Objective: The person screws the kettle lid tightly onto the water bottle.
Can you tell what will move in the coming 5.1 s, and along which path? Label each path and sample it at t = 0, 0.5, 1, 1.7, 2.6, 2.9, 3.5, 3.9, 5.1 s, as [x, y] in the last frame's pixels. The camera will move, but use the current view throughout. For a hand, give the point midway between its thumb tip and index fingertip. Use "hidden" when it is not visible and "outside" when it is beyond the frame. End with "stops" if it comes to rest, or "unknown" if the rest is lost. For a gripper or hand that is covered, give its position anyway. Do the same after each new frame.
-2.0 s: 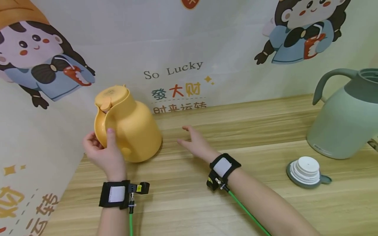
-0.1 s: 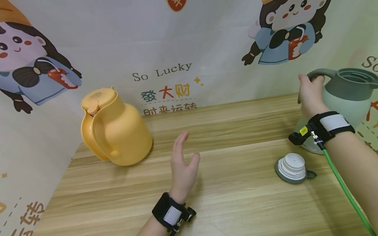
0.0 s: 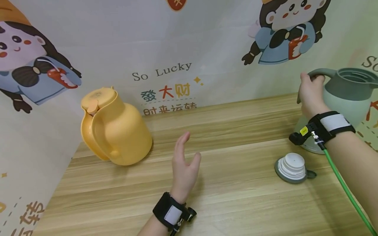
green thermos kettle: [338, 108] [327, 108] [319, 109] [278, 113] [243, 133] [234, 142] [225, 147] [219, 149] [208, 149]
left hand: [189, 141] [194, 142] [200, 141] [207, 138] [211, 147] [202, 145] [197, 149] [199, 152] [192, 151]
right hand: [294, 73] [284, 80] [283, 87] [255, 104] [233, 139] [227, 150] [218, 165] [212, 169] [204, 164]

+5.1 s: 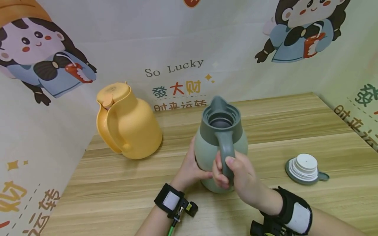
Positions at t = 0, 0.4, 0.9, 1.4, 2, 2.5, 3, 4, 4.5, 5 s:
left hand: [203, 148] [203, 148] [202, 148] [202, 149] [202, 145] [202, 143] [202, 143] [204, 163] [213, 146] [224, 149]
right hand: [216, 161] [215, 159] [213, 161] [213, 164] [214, 156] [215, 155] [214, 154] [215, 161] [217, 168] [235, 172]

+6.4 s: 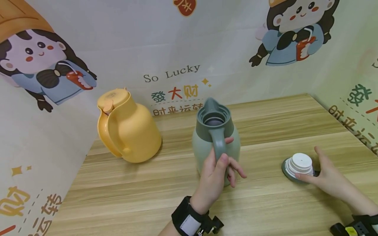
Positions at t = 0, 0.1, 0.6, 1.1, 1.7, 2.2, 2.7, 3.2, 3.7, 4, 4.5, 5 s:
gray and white kettle lid: [299, 168] [299, 168] [300, 168] [300, 168] [303, 165] [302, 162] [303, 154] [303, 148] [300, 142] [298, 140] [294, 134] [288, 131]
right hand: [293, 157] [292, 159] [287, 166] [288, 166] [291, 163] [290, 160] [290, 153] [292, 148] [289, 142] [288, 140] [284, 135] [279, 131]

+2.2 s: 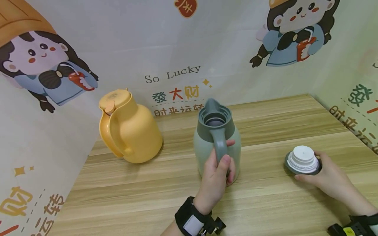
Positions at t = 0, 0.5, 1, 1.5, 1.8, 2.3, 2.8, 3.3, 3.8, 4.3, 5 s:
gray and white kettle lid: [303, 162] [304, 154] [304, 148] [301, 142] [299, 140] [295, 135] [289, 131] [284, 126] [277, 120] [268, 110] [255, 99]
left hand: [224, 146] [225, 146] [225, 146] [225, 146] [225, 146] [226, 147] [226, 147] [226, 148] [228, 150] [228, 151] [228, 153]
right hand: [291, 160] [291, 153] [293, 148] [290, 143] [289, 140] [285, 135] [279, 131] [276, 128] [270, 123] [261, 115] [250, 104]

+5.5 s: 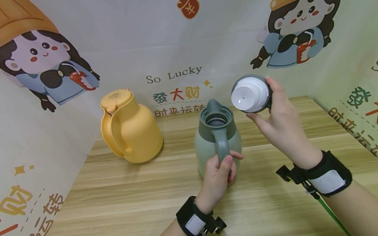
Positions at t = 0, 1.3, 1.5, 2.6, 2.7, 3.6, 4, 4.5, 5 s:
gray and white kettle lid: [250, 94] [227, 99] [225, 100] [217, 109] [217, 109] stops
right hand: [248, 100] [231, 98] [230, 98] [220, 108] [219, 109] [215, 114] [218, 113] [223, 121] [223, 121]

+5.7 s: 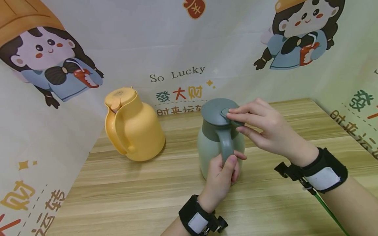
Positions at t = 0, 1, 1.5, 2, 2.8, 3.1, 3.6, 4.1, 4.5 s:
right hand: [225, 123] [220, 126] [213, 125] [207, 114] [207, 116] [206, 116] [209, 113] [206, 115] [210, 112]

